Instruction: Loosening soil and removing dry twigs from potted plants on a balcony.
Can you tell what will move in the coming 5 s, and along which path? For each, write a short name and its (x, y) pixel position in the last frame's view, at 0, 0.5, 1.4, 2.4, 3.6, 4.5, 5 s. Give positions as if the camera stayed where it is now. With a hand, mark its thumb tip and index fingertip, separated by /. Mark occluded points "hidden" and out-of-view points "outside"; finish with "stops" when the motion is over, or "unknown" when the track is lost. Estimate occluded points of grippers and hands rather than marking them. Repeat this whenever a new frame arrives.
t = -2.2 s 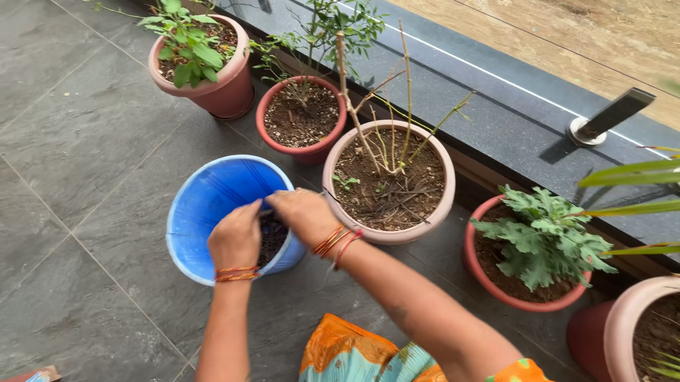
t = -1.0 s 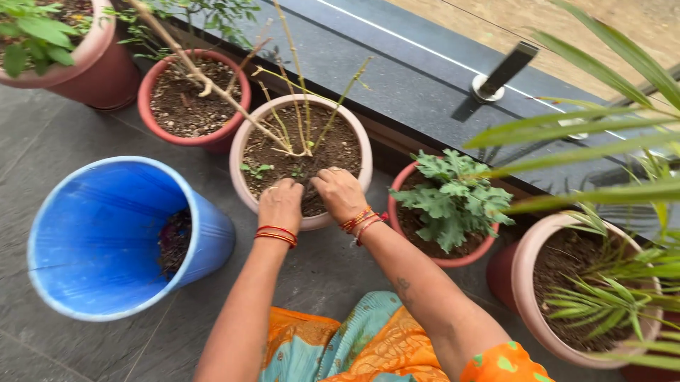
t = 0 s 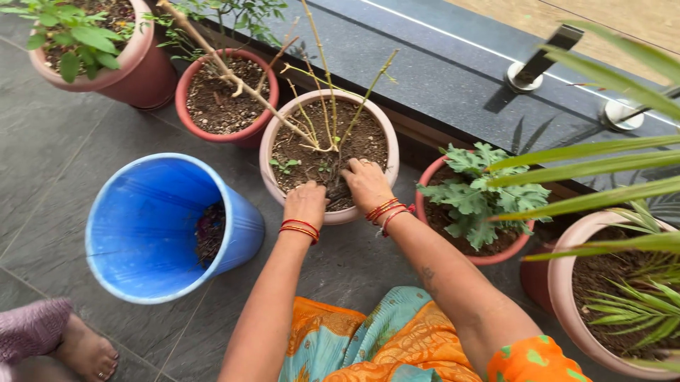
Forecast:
bunch of dry dark twigs: (336, 189) (318, 169) (212, 229) stops
small green leafy weed: (285, 166) (285, 166) (285, 166) (296, 167) (340, 162) (333, 179) (250, 189)
left hand: (328, 201)/(320, 198) (296, 174)/(297, 178) (192, 231)/(191, 216) (291, 176)/(288, 168) (328, 166)/(329, 164) (318, 175)/(324, 178) (241, 191)/(243, 182)
right hand: (354, 183)/(342, 172) (344, 172)/(333, 161) (216, 207)/(196, 199) (297, 170)/(296, 164) (345, 164)/(341, 160) (341, 176)/(335, 173) (256, 186)/(250, 180)

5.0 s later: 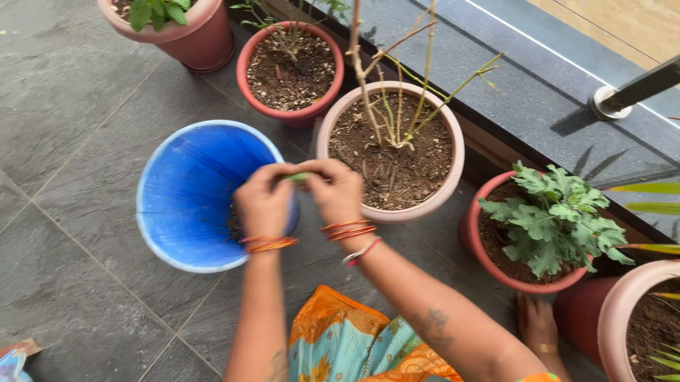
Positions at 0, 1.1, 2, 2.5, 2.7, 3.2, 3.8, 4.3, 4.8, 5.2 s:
small clump of soil and twig bits: hidden hidden (390, 179) (386, 189) (387, 187) (386, 172) (257, 176) hidden hidden hidden
left hand: (288, 177)/(292, 168) (345, 176)/(345, 174) (387, 202)/(377, 168) (378, 198)/(371, 183) (379, 194)/(380, 185) (379, 176)/(380, 170) (250, 186)/(248, 177) (242, 217)/(239, 202) (369, 206)/(378, 198) (378, 211)/(380, 207)
right hand: (305, 175)/(299, 168) (398, 195)/(390, 191) (416, 181)/(405, 166) (393, 201)/(389, 180) (391, 195)/(384, 176) (384, 177)/(389, 164) (259, 185)/(256, 165) (362, 232)/(357, 218) (629, 350)/(628, 344) outside

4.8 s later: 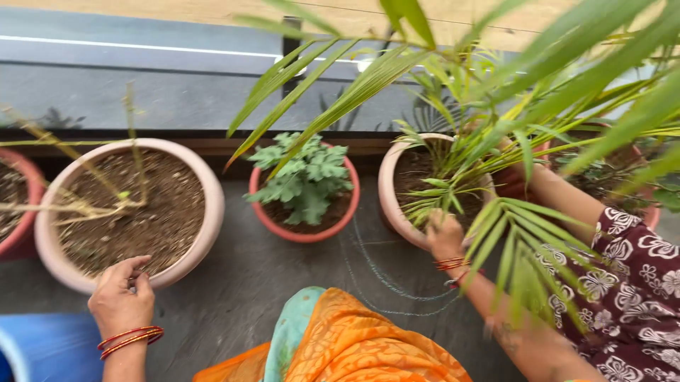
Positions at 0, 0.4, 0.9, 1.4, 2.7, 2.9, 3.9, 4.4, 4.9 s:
small metal digging tool: hidden hidden hidden hidden hidden hidden (165, 163) (176, 189) (172, 224)
left hand: (141, 273)/(145, 260) (172, 264)/(173, 258) (185, 279)/(176, 250) (180, 284)/(167, 250) (173, 289)/(173, 278) (167, 279)/(164, 269) (141, 246)/(133, 240) (136, 247)/(133, 242) (136, 250)/(132, 243)
right hand: (430, 222)/(428, 217) (475, 209)/(473, 204) (506, 186)/(504, 179) (572, 217)/(570, 212) (479, 322)/(470, 308) (481, 299)/(473, 290) (173, 160)/(169, 160) (191, 187)/(189, 183) (183, 212)/(175, 209)

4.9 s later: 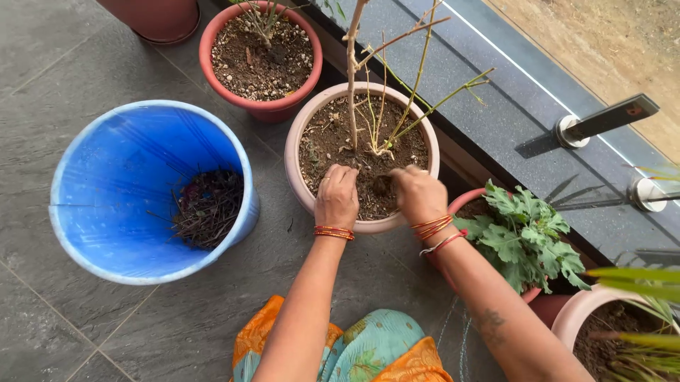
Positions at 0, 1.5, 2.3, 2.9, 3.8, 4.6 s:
small metal digging tool: (386, 179) (401, 156) (400, 172) (399, 183) (386, 166) hidden
right hand: (403, 178)/(397, 170) (416, 161)/(410, 158) (420, 186)/(423, 184) (411, 190)/(408, 185) (391, 170)/(392, 169) (393, 98)/(374, 94)

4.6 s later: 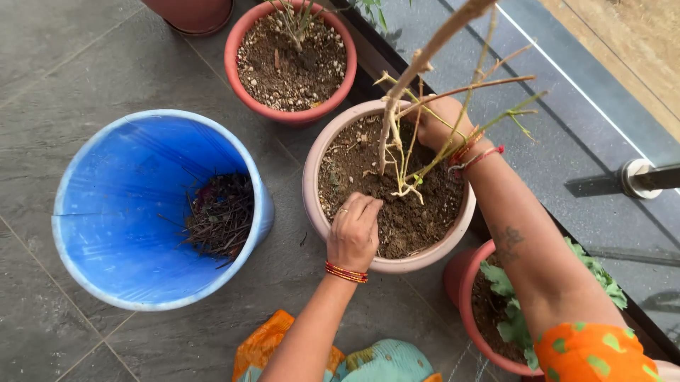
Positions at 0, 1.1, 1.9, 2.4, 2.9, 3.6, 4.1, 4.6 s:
small metal digging tool: hidden (405, 204) (398, 215) hidden hidden (434, 203) (404, 221) (379, 237)
left hand: (375, 211)/(379, 204) (373, 206)/(377, 197) (368, 187)/(375, 175) (371, 204)/(377, 192) (362, 204)/(377, 196) (355, 202)/(374, 192) (358, 198)/(377, 182) (352, 195)/(372, 174)
right hand: (419, 122)/(399, 116) (420, 217)/(412, 196) (401, 225)/(400, 201) (402, 244)/(398, 222) (390, 233)/(389, 217) (436, 212)/(439, 204) (380, 257)/(379, 246) (388, 246)/(386, 241)

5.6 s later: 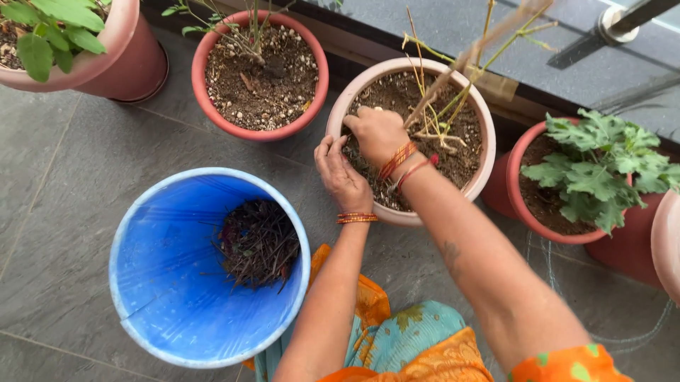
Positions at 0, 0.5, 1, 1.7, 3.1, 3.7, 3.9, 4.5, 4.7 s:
small metal digging tool: hidden hidden hidden (361, 142) hidden (448, 176) (440, 180) hidden hidden
left hand: (343, 155)/(343, 136) (343, 156)/(349, 144) (369, 154)/(363, 151) (257, 224)/(252, 219) (390, 197)/(388, 194) (406, 193)/(399, 172) (425, 206)/(415, 172) (411, 174)/(414, 165) (445, 203)/(456, 190)
right hand: (354, 133)/(349, 124) (393, 168)/(388, 159) (444, 171)/(434, 161) (383, 150)/(366, 141) (429, 192)/(423, 184) (455, 178)/(458, 179) (459, 185)/(453, 180) (487, 154)/(483, 147) (481, 162)/(481, 159)

